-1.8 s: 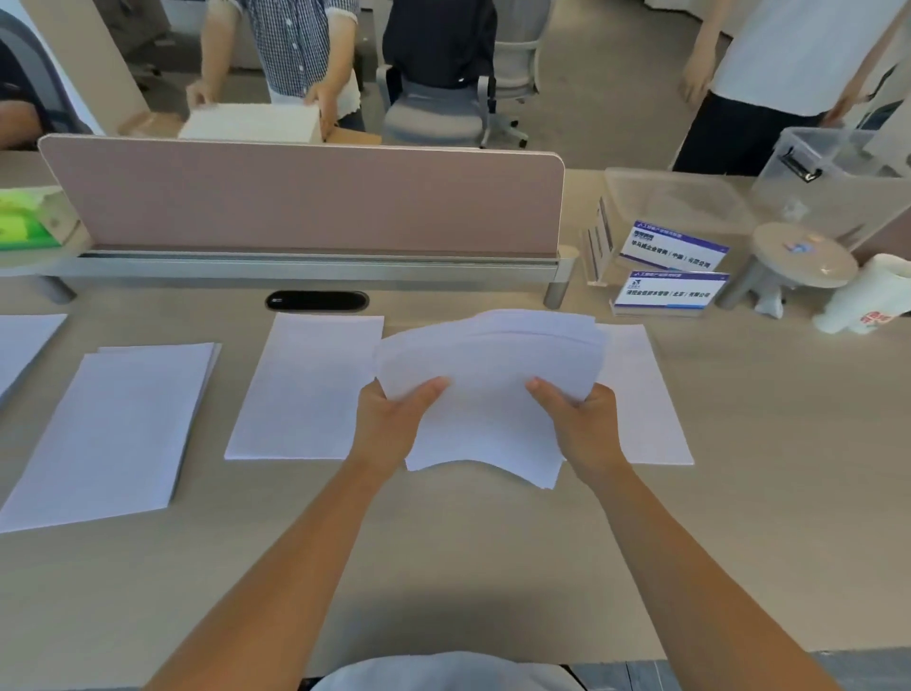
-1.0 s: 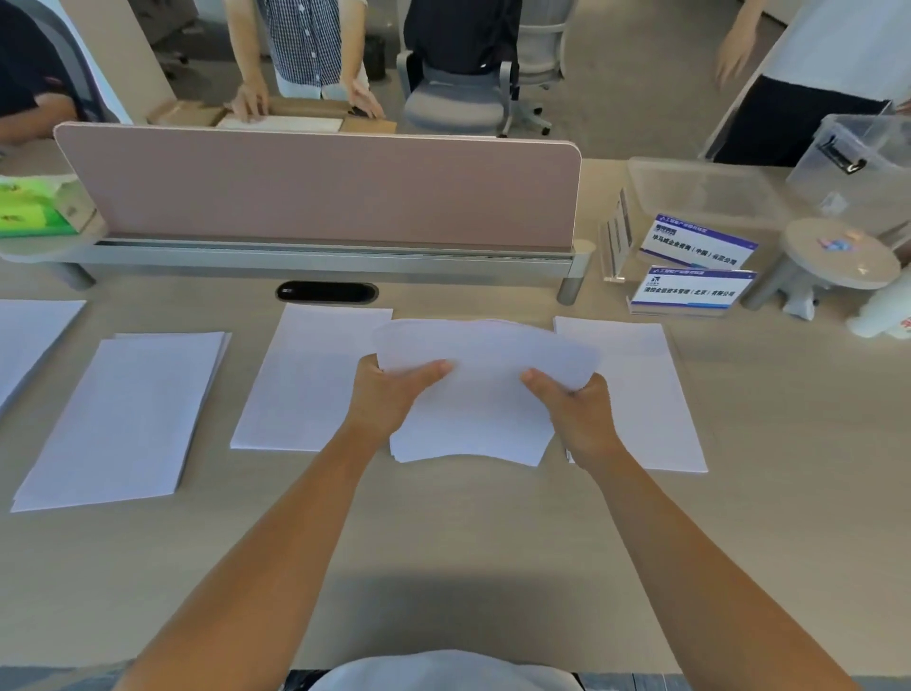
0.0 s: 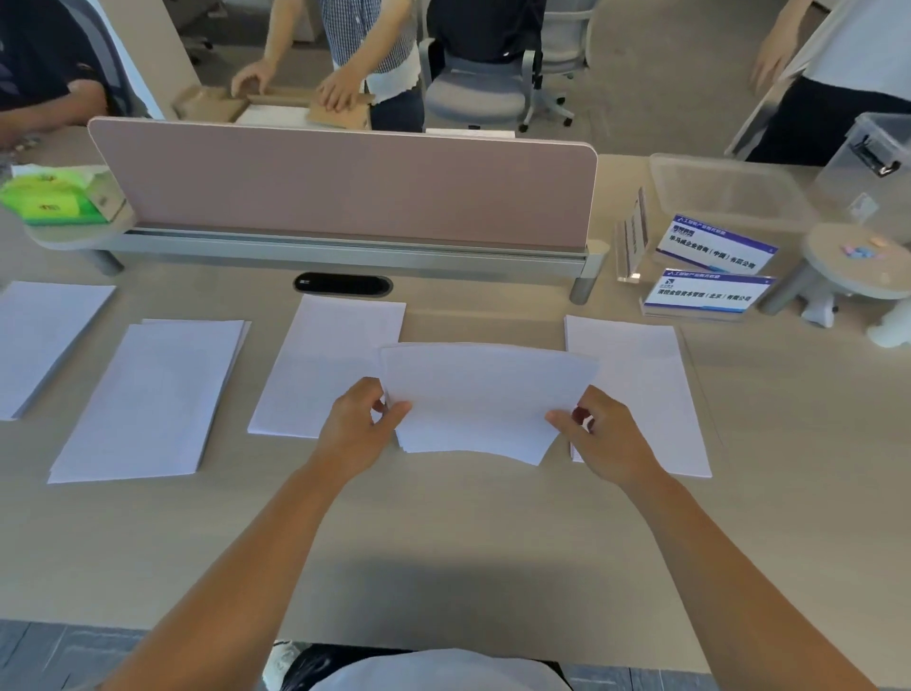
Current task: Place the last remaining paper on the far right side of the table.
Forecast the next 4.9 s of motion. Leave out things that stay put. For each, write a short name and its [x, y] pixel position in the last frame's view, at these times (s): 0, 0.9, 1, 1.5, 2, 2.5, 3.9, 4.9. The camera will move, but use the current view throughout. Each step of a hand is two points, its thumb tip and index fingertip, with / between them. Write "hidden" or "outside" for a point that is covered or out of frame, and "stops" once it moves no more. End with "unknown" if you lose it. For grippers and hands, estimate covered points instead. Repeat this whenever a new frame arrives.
stack of white paper: [481, 399] [482, 405] [480, 420] [478, 419] [476, 432] [473, 421] outside outside
left hand: [403, 403]/[396, 396] [430, 415]/[407, 385] [425, 414]/[390, 383] [420, 415]/[402, 394] [394, 421]/[391, 428] [385, 399]/[387, 404] outside/[851, 343] [850, 362]/[834, 371]
right hand: [553, 412]/[555, 409] [530, 416]/[565, 426] [526, 418]/[552, 417] [537, 416]/[557, 437] [547, 453]/[558, 440] [582, 448]/[581, 459] outside outside

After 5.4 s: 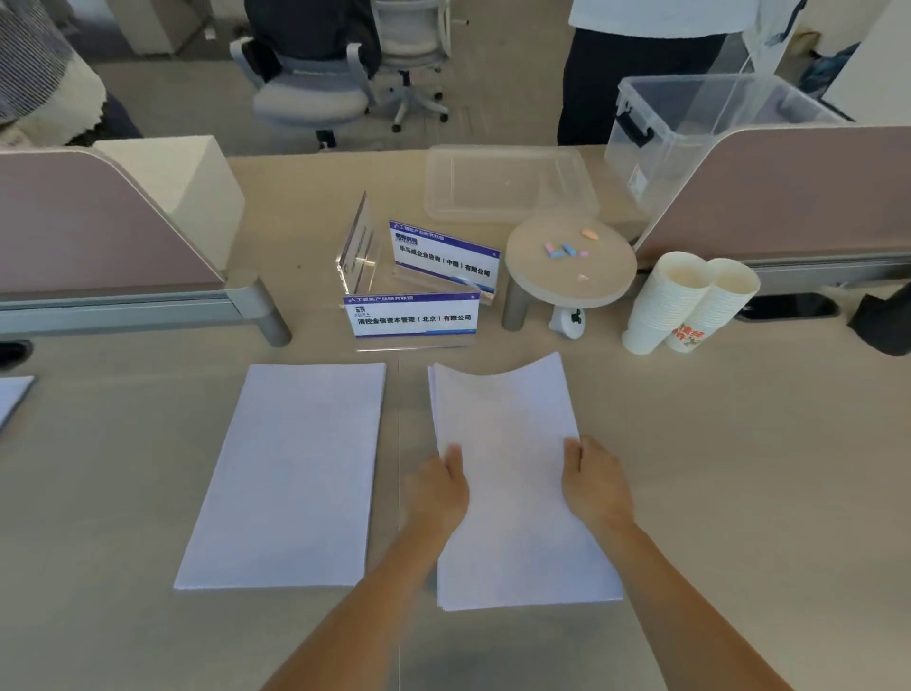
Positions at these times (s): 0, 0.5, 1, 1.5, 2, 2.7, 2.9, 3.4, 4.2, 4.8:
stack of white paper: [512, 482] [505, 459] [502, 459] [501, 454] [502, 454] [495, 450] stops
left hand: [451, 441]/[453, 476] [455, 429]/[427, 443] [435, 365]/[430, 370] [425, 376]/[416, 398] [441, 447]/[435, 474] [213, 489]/[205, 517] [218, 496]/[217, 521] [42, 534]/[9, 566] outside outside
right hand: [575, 437]/[574, 458] [562, 435]/[576, 429] [556, 397]/[564, 401] [574, 411]/[573, 412] [575, 457]/[575, 471] [353, 480]/[355, 492] [350, 475]/[353, 482] [171, 466]/[174, 482] outside outside

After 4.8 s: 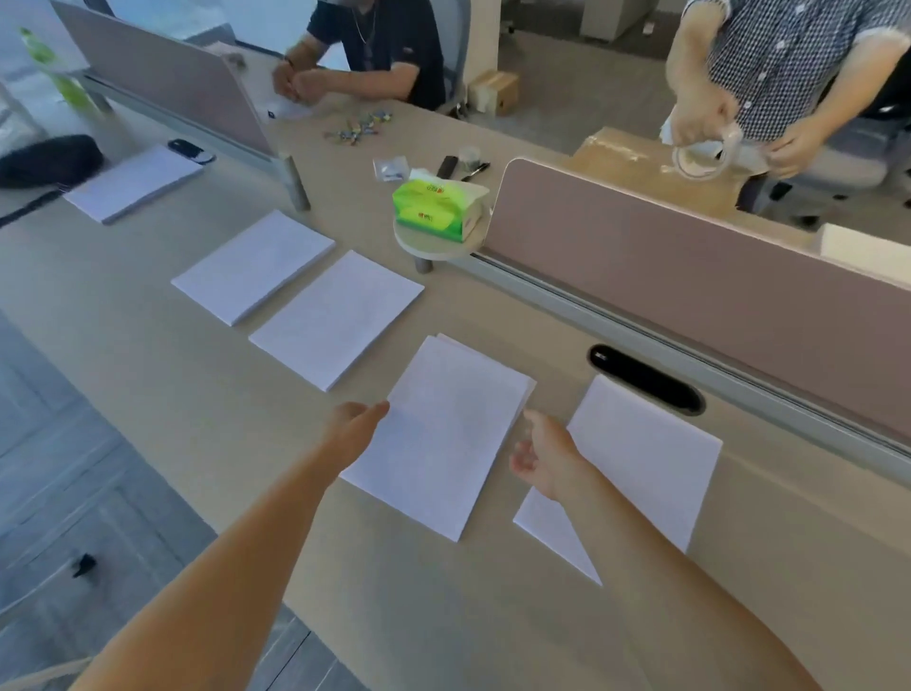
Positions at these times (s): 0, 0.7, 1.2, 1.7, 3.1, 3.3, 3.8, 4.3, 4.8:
stack of white paper: [440, 430] [433, 448] [491, 418] [839, 659] hidden hidden outside outside outside
left hand: [385, 401]/[381, 420] [380, 414]/[358, 426] [427, 367]/[417, 364] [803, 616]/[752, 592] unknown
right hand: [519, 411]/[515, 426] [467, 418]/[473, 433] [516, 417]/[511, 415] outside unknown

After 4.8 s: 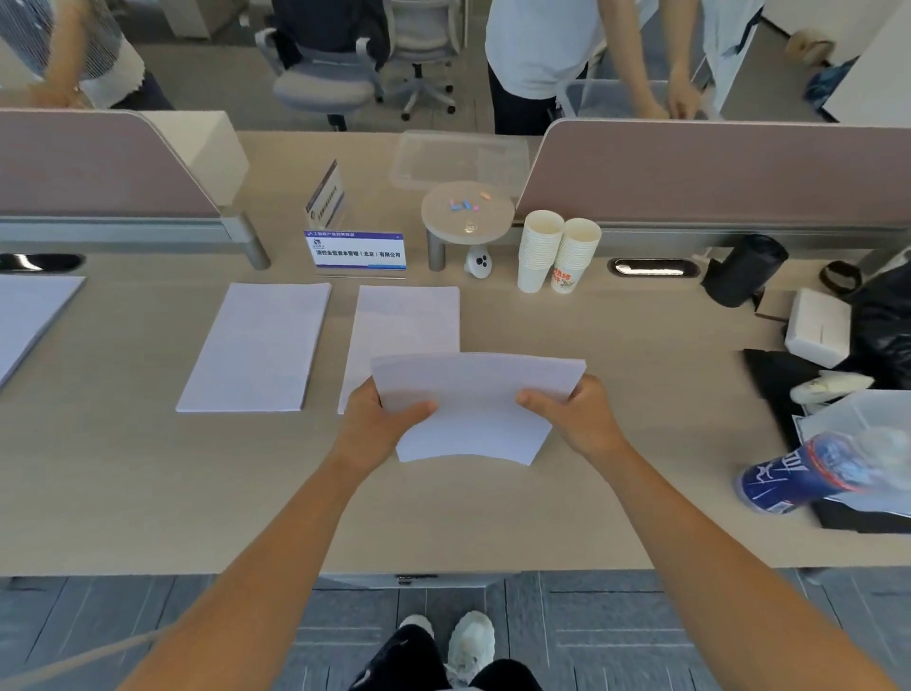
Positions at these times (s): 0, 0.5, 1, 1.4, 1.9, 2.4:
stack of white paper: [474, 405] [466, 398] [520, 352] [607, 316] [698, 291] [683, 330]
left hand: [432, 404]/[420, 375] [399, 387]/[399, 387] [441, 304]/[443, 298] [535, 269]/[532, 271] [621, 281]/[618, 282] [626, 318]/[626, 312]
right hand: [517, 398]/[525, 381] [543, 391]/[536, 387] [621, 312]/[614, 311] [691, 282]/[681, 288] [764, 265]/[759, 266] [725, 308]/[726, 310]

